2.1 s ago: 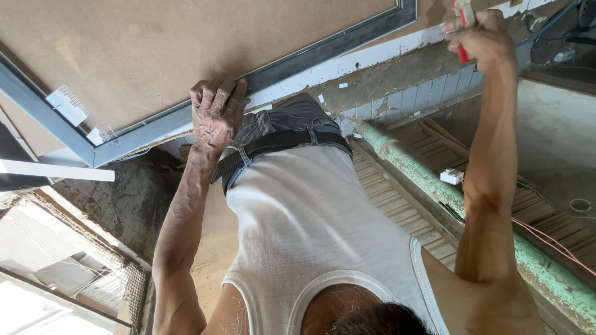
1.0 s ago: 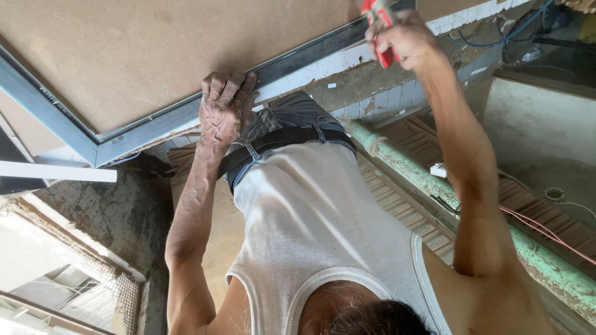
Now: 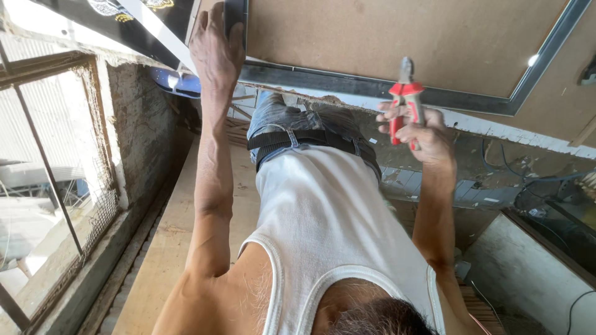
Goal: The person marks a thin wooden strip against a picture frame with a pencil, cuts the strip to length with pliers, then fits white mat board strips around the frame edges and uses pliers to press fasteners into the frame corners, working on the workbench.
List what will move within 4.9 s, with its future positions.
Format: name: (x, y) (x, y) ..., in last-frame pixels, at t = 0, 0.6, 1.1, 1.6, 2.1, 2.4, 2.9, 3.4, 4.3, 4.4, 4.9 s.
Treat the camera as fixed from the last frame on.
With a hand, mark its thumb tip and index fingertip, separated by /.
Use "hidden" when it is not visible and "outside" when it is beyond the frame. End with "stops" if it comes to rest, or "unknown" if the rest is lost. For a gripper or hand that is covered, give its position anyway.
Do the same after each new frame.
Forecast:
red-handled pliers: (406, 98) (378, 115) (441, 75) (455, 94) (443, 101) (448, 105) (439, 111) (512, 94) (393, 131) (392, 136) (507, 110)
white and gold picture frame with grey back: (391, 33) (350, 29) (315, 53) (356, 72) (362, 73) (366, 74) (354, 67) (357, 63) (391, 5) (388, 2) (408, 56)
left hand: (235, 20)/(219, 0) (232, 64)/(223, 81) (295, 108)/(294, 116) (346, 111)/(342, 114) (363, 114)/(359, 117) (370, 120)/(367, 121) (362, 118)/(360, 119) (356, 112)/(352, 113) (275, 34)/(257, 14) (266, 57)/(245, 38) (351, 89)/(331, 87)
right hand: (406, 138)/(394, 115) (359, 139)/(361, 119) (423, 92)/(422, 72) (470, 120)/(475, 114) (457, 123)/(466, 115) (465, 123)/(467, 121) (447, 136)/(445, 130) (498, 114)/(497, 88) (376, 152)/(380, 134) (375, 156)/(381, 137) (486, 129)/(493, 109)

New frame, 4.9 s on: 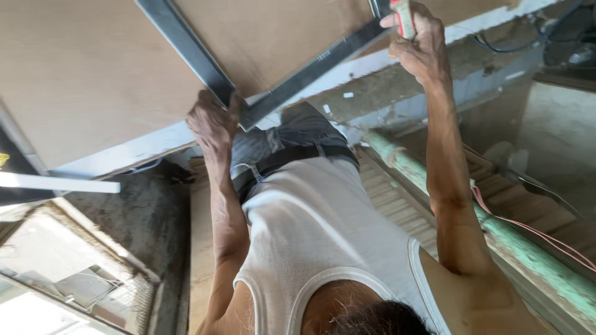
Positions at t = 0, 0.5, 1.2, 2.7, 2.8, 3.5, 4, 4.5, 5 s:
red-handled pliers: (402, 13) (392, 26) (381, 39) (313, 86) (308, 84) (307, 81) (309, 79) outside outside
white and gold picture frame with grey back: (265, 28) (278, 22) (266, 31) (271, 31) (272, 34) (273, 33) (271, 34) outside outside
left hand: (236, 95)/(216, 105) (250, 89)/(230, 105) (269, 93)/(245, 97) (271, 115)/(267, 78) (270, 111)/(270, 79) (279, 111)/(282, 79) (275, 111)/(277, 78) (266, 111)/(263, 82) (257, 101)/(257, 81)
right hand: (394, 46)/(388, 21) (406, 65)/(406, 46) (416, 81)/(406, 72) (357, 109)/(351, 94) (355, 111)/(352, 98) (359, 119)/(359, 96) (358, 110)/(344, 100) (453, 12)/outside (405, 24)/outside

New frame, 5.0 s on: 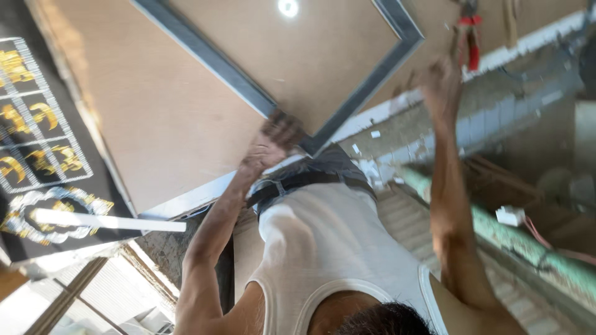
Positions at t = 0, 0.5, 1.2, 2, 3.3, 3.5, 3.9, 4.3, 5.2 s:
white and gold picture frame with grey back: (279, 37) (298, 45) (310, 78) (303, 73) (273, 58) stops
left hand: (295, 150)/(295, 134) (310, 144)/(314, 137) (282, 106)/(294, 94) (288, 108)/(300, 97) unknown
right hand: (417, 78)/(430, 55) (381, 85)/(373, 72) (376, 83)/(367, 65) (371, 90)/(368, 79) (469, 8)/outside outside (320, 128)/(274, 130) (321, 195)/(302, 196) (364, 244)/(358, 237)

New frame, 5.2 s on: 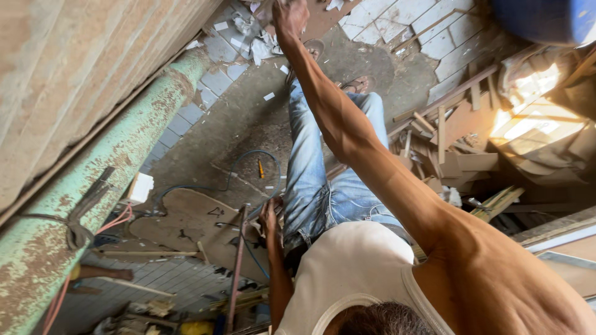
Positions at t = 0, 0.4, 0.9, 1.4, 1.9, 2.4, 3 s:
white and gold picture frame with grey back: (573, 274) (573, 274) (573, 274) (473, 265) (477, 264) outside (465, 270)
left hand: (271, 194)/(277, 191) (255, 177)/(259, 176) (373, 67)/(365, 71) (485, 229)/(484, 232) (476, 233)/(476, 235) outside outside

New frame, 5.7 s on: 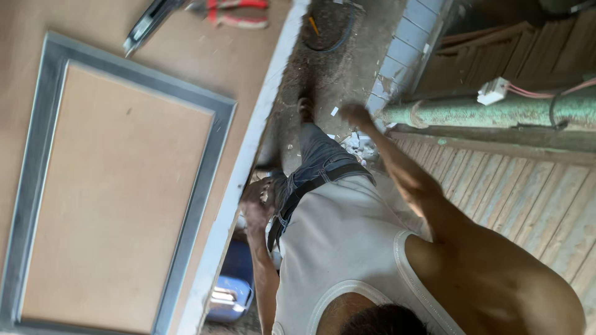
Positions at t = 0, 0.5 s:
left hand: (268, 187)/(268, 179) (342, 93)/(338, 90)
right hand: (332, 113)/(331, 113) (406, 57)/(396, 59)

